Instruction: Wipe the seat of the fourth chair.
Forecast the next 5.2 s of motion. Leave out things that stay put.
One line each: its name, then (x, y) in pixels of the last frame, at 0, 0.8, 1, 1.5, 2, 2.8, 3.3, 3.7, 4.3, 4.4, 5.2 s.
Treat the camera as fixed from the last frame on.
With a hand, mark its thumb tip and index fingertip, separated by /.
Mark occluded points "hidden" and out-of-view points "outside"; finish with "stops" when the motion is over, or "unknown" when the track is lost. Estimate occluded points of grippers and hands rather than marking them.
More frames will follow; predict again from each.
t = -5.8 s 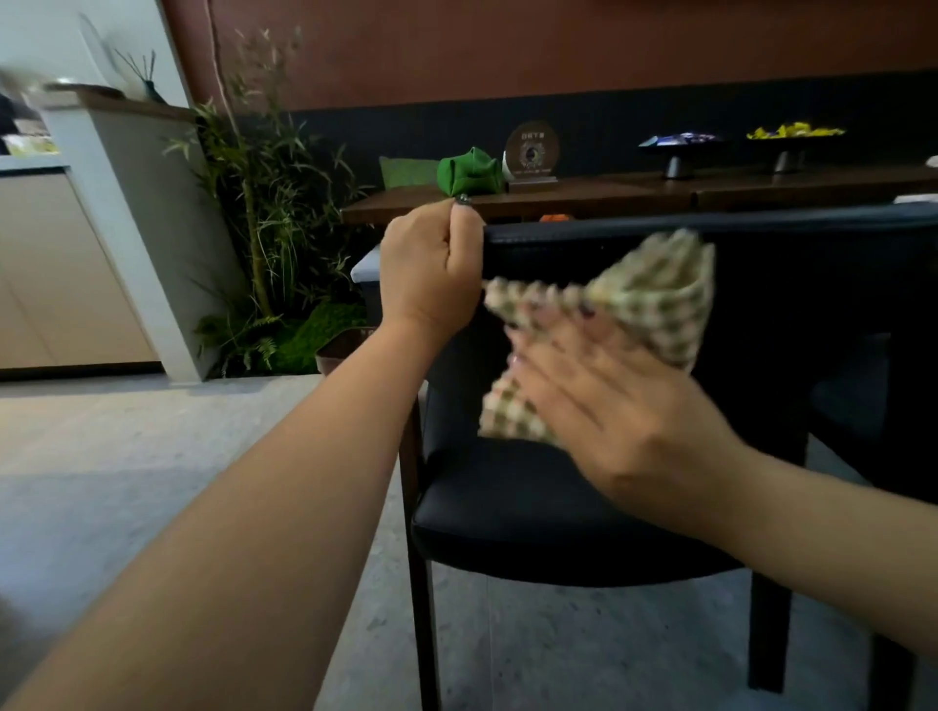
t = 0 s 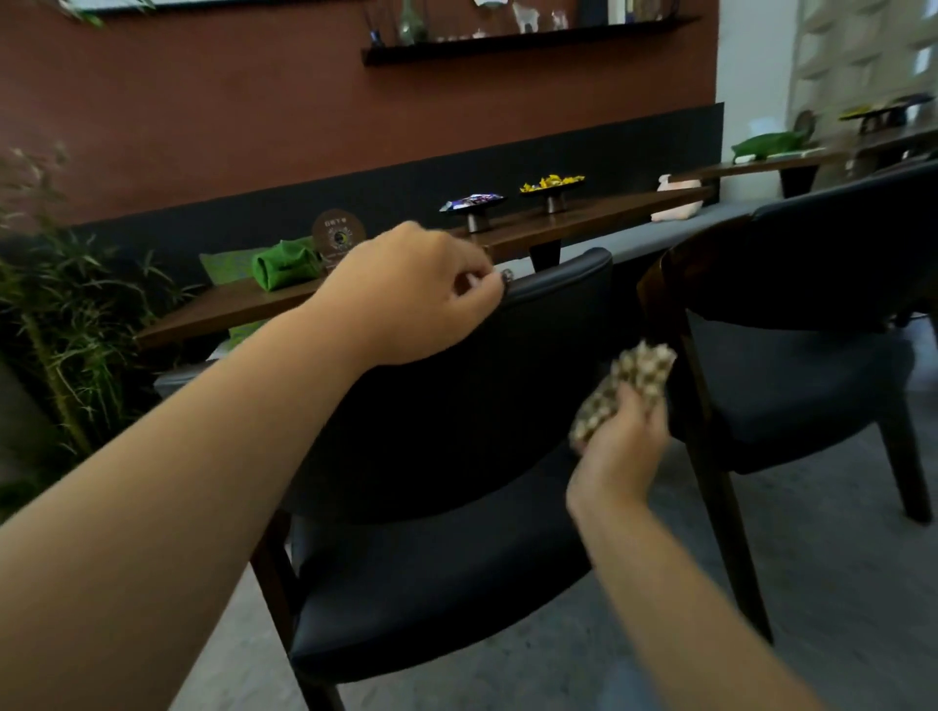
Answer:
green and beige checkered cloth: (623, 388) (467, 476) (394, 527) (628, 284) (435, 394) (485, 407) (387, 372) (370, 516) (346, 510) (355, 455) (658, 290)
left hand: (514, 264)/(498, 296) (418, 315)/(377, 348) (418, 315)/(360, 357) (413, 310)/(360, 353) (382, 294)/(362, 352) (382, 292)/(348, 354) (246, 325)/(231, 383) (227, 331)/(217, 383) (226, 331)/(213, 388) (226, 331)/(217, 387) (564, 289)/(515, 295)
right hand: (615, 390)/(625, 363) (412, 489)/(499, 454) (364, 556)/(445, 498) (613, 296)/(612, 264) (385, 424)/(398, 361) (468, 428)/(443, 398) (386, 424)/(344, 400) (371, 543)/(328, 529) (354, 544)/(313, 534) (355, 509)/(316, 495) (636, 317)/(658, 245)

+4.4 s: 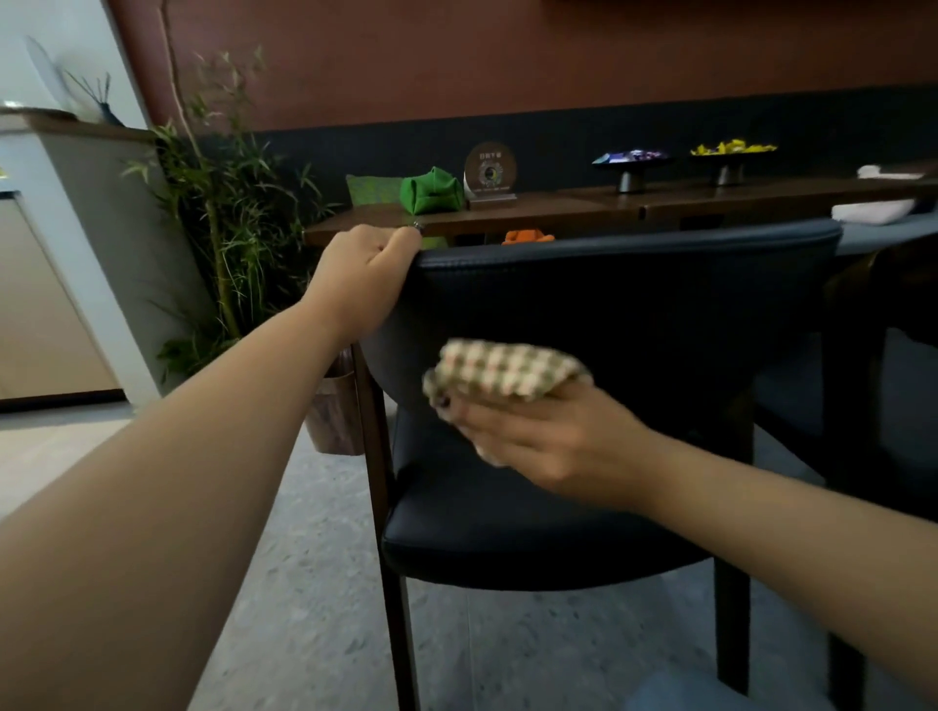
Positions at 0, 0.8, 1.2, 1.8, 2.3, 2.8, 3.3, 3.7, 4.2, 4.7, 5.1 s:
green and beige checkered cloth: (504, 375) (914, 275) (851, 238) (738, 414) (601, 527) (531, 571) (497, 608) (513, 603) (501, 603) (510, 609) (496, 633)
left hand: (412, 229)/(392, 281) (790, 250)/(718, 249) (815, 254)/(722, 248) (814, 244)/(722, 247) (690, 345)/(734, 257) (513, 585)/(489, 528) (495, 579)/(497, 565) (504, 613)/(495, 579) (489, 595)/(480, 572) (491, 618)/(488, 586) (456, 585)/(473, 583)
right hand: (493, 426)/(461, 403) (868, 304)/(937, 218) (822, 247)/(800, 243) (704, 408)/(685, 394) (610, 476)/(576, 482) (541, 534)/(523, 536) (505, 563)/(489, 567) (534, 532)/(520, 533) (516, 605)/(512, 563) (517, 596)/(519, 566) (520, 604)/(508, 586)

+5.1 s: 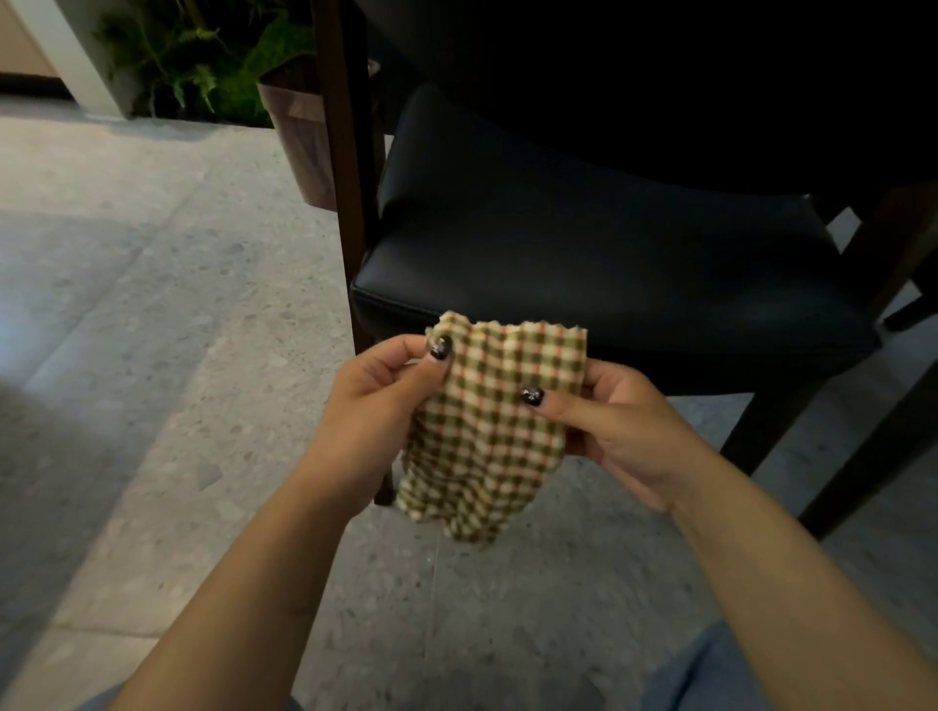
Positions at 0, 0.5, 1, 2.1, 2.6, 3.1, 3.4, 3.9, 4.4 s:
green and beige checkered cloth: (488, 422) (475, 436) (499, 441) (479, 238) (387, 296) (367, 290) (382, 294) (392, 280) (419, 265)
left hand: (442, 354)/(467, 357) (446, 373)/(469, 363) (458, 396)/(474, 358) (357, 358)/(350, 319) (318, 372)/(321, 341) (337, 291)/(343, 275) (333, 285)/(336, 266) (347, 300)/(332, 280) (307, 317)/(302, 292)
right hand: (530, 395)/(515, 370) (516, 405)/(503, 395) (543, 423)/(520, 380) (493, 230)/(505, 211) (357, 321)/(382, 236) (366, 262)/(381, 237) (377, 269)/(356, 213) (354, 255)/(372, 206) (388, 288)/(375, 229)

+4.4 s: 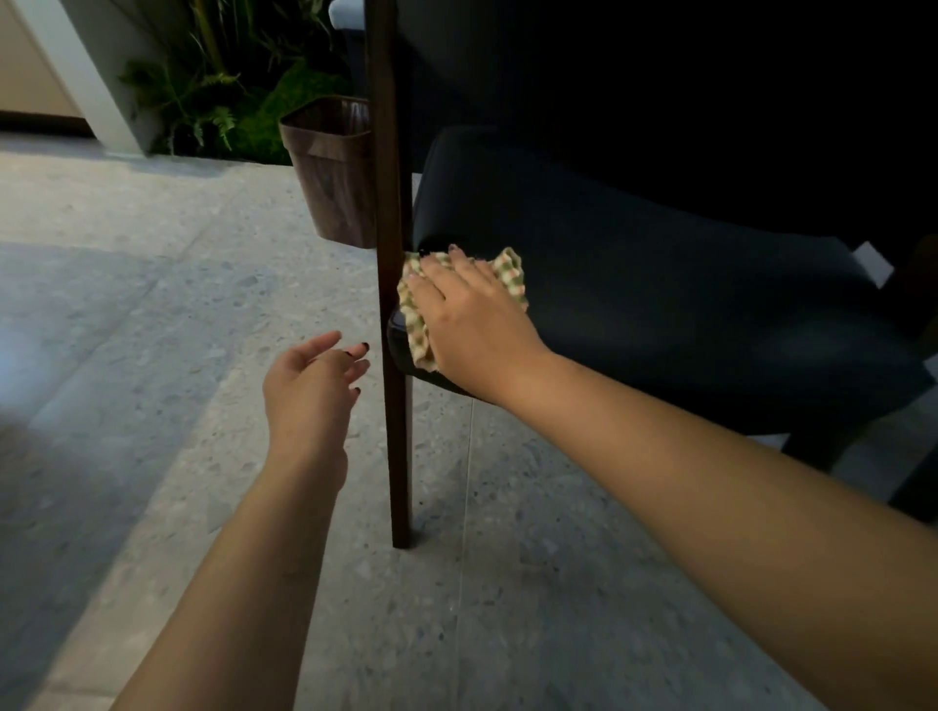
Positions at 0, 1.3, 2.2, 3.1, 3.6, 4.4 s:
green and beige checkered cloth: (457, 302) (648, 330) (905, 314) (914, 323) (902, 272) (687, 310)
left hand: (345, 356)/(339, 330) (585, 417)/(588, 279) (628, 432)/(643, 280) (632, 428)/(642, 280) (607, 428)/(645, 274) (584, 416)/(567, 255)
right hand: (426, 326)/(414, 267) (669, 349)/(637, 292) (879, 324)/(924, 282) (878, 322)/(905, 292) outside/(914, 248) (654, 307)/(654, 283)

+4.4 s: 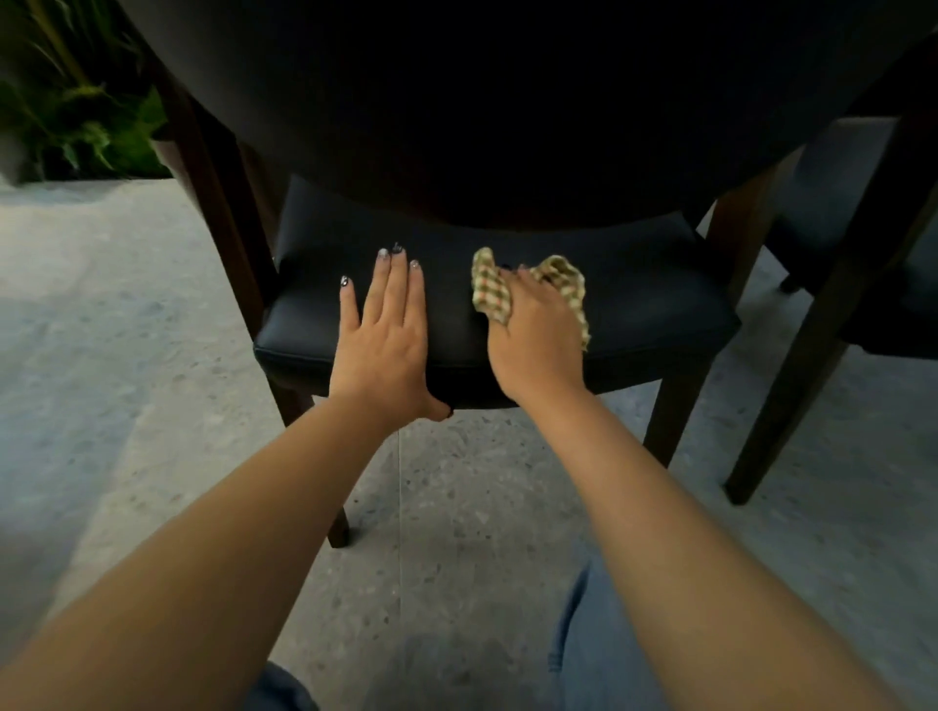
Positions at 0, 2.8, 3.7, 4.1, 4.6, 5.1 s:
green and beige checkered cloth: (528, 293) (441, 387) (746, 322) (661, 355) (692, 380) (457, 440)
left hand: (456, 401)/(410, 258) (338, 358)/(369, 373) (555, 372)/(545, 283) (555, 355)/(548, 283) (434, 335)/(428, 260) (421, 303)/(426, 258)
right hand: (496, 296)/(500, 271) (477, 433)/(462, 438) (729, 347)/(734, 323) (633, 379)/(686, 348) (695, 374)/(716, 352) (455, 423)/(458, 402)

